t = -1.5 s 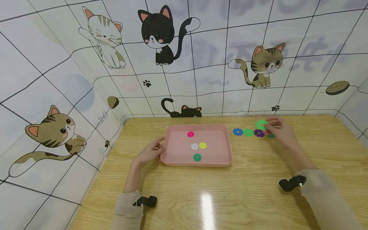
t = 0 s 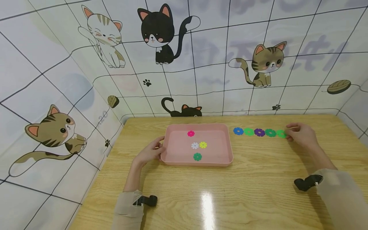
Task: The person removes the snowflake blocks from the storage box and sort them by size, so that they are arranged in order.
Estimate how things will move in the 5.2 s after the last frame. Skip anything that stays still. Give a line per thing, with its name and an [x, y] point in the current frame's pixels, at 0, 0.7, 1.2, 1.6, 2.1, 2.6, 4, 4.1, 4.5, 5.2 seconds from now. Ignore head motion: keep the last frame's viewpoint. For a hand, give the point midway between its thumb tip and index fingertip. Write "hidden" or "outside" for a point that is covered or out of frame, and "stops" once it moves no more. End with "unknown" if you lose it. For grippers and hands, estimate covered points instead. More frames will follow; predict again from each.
yellow snowflake block: [203, 145] [203, 145] [203, 145] [203, 145] [203, 145] [203, 145] [228, 129] [235, 127] [261, 125] [292, 132]
right hand: [288, 128] [267, 121] [240, 123] [219, 130] [206, 142] [206, 145] [233, 128] [241, 126] [267, 123] [298, 129]

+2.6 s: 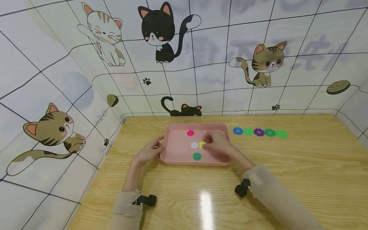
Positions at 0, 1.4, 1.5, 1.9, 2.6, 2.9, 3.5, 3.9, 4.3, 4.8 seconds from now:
yellow snowflake block: [202, 144] [228, 129] [235, 127] [261, 125] [292, 132] stops
right hand: [206, 145] [233, 127] [241, 126] [267, 123] [297, 129] [299, 131] [299, 132] [299, 128] [283, 121] [251, 123]

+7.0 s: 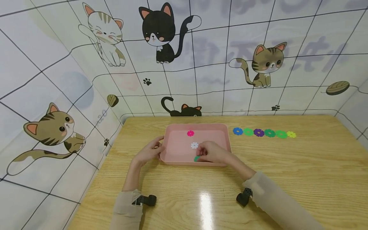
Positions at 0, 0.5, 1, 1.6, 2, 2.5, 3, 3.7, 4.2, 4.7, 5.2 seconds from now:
small dark green snowflake block: [197, 158] [199, 156] [213, 139] [243, 130] [273, 125] [299, 132] [301, 134] stops
right hand: [199, 159] [201, 153] [217, 137] [249, 128] [280, 124] [304, 130] [308, 132] [310, 132] [301, 125] [272, 121] [236, 126]

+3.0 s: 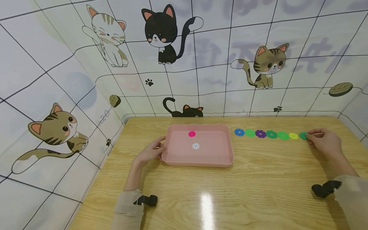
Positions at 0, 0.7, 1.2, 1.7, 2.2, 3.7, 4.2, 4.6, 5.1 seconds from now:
white snowflake block: [196, 146] [196, 146] [196, 146] [196, 146] [196, 146] [196, 146] [197, 145] [203, 140] [222, 134]
right hand: [311, 134] [312, 133] [303, 126] [274, 122] [238, 127] [199, 146] [200, 143] [207, 139] [226, 133]

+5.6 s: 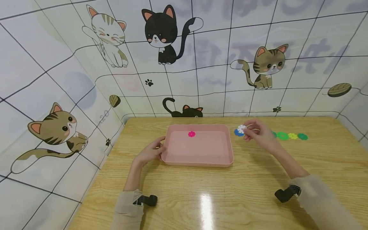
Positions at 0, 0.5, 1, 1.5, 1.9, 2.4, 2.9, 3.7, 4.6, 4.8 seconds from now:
white snowflake block: [241, 129] [277, 127] [305, 131] [312, 136] stops
right hand: [246, 128] [283, 126] [310, 131] [321, 135] [321, 135] [321, 134] [303, 124] [249, 122] [201, 135] [198, 134]

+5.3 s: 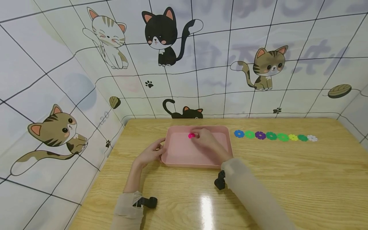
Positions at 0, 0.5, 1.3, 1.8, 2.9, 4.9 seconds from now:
pink snowflake block: [191, 135] [192, 138] [199, 136] [211, 132] [287, 125] hidden
right hand: [193, 136] [193, 138] [201, 134] [213, 131] [292, 124] unknown

